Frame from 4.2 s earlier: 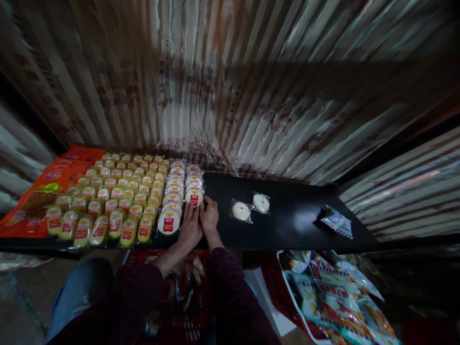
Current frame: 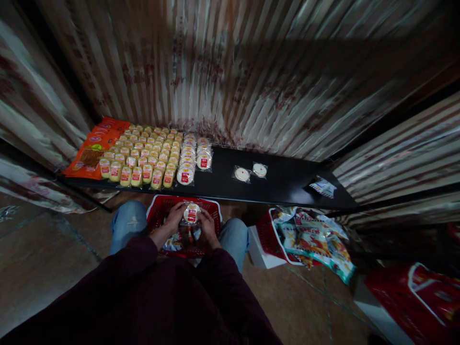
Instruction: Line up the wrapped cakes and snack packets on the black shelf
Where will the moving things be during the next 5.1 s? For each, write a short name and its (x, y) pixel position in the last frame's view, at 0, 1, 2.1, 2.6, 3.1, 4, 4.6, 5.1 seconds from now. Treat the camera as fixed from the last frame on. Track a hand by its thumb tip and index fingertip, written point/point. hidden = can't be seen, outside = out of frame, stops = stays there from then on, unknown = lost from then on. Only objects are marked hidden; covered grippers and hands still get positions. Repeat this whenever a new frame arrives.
round white wrapped cake with red label: (192, 214) (195, 210) (191, 211) (199, 210) (206, 200) (209, 178) (208, 172) (208, 168)
left hand: (189, 206)/(188, 205) (192, 213)/(192, 211) (188, 207)/(194, 210) (196, 217)/(196, 210) (198, 208)/(200, 199) (203, 189)/(207, 181) (205, 184)/(206, 173) (207, 183)/(208, 171)
right hand: (199, 213)/(198, 209) (198, 214)/(199, 208) (193, 216)/(192, 210) (201, 214)/(199, 211) (212, 203)/(209, 199) (215, 182)/(213, 179) (214, 175)/(213, 173) (214, 173)/(213, 171)

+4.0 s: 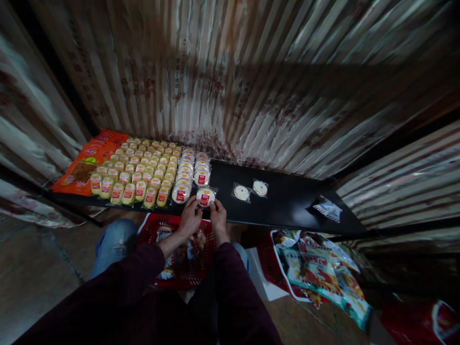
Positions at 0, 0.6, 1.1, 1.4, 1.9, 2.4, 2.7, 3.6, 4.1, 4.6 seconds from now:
round white wrapped cake with red label: (205, 197) (204, 189) (205, 186) (203, 184) (203, 183) (203, 183) stops
left hand: (198, 209)/(203, 201) (202, 203)/(203, 191) (203, 201)/(205, 188) (203, 202)/(206, 189) (202, 203)/(206, 189) (205, 204)/(207, 190) (203, 220)/(206, 206) (199, 215)/(204, 201) (202, 210)/(206, 196) (202, 221)/(206, 210)
right hand: (212, 202)/(210, 198) (211, 193)/(210, 191) (211, 190)/(210, 188) (210, 189)/(209, 187) (210, 187)/(210, 183) (209, 190)/(210, 185) (208, 205)/(206, 198) (208, 198)/(207, 192) (208, 195)/(206, 187) (206, 211)/(202, 202)

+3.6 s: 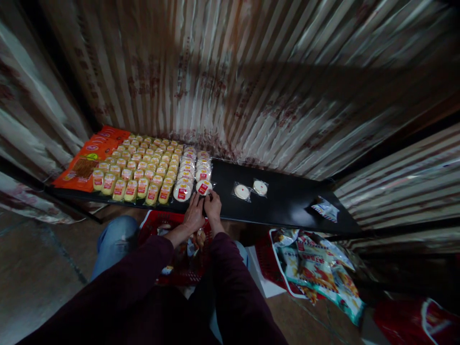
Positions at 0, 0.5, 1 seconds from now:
left hand: (200, 213)/(205, 199) (203, 208)/(207, 194) (203, 218)/(208, 208)
right hand: (209, 197)/(209, 191) (209, 193)/(208, 185) (208, 209)/(203, 201)

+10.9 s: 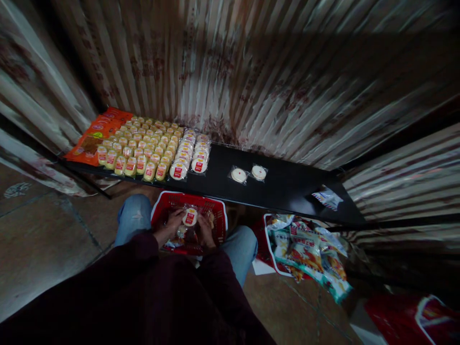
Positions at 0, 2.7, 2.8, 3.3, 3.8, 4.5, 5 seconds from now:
round white wrapped cake with red label: (190, 217) (203, 208) (203, 206) (203, 193) (202, 179) (201, 172) (200, 172)
left hand: (189, 212)/(188, 212) (198, 213)/(195, 211) (197, 211)/(195, 208) (196, 198)/(194, 192) (193, 187)/(195, 177) (195, 185)/(199, 175) (195, 188)/(203, 177)

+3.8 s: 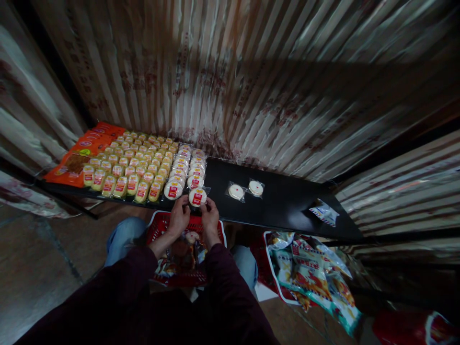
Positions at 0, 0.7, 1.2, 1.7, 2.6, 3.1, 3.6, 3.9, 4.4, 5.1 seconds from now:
round white wrapped cake with red label: (198, 197) (197, 190) stops
right hand: (202, 203)/(204, 198) (202, 195)/(203, 190) (201, 195)/(202, 190) (201, 195)/(204, 186) unknown

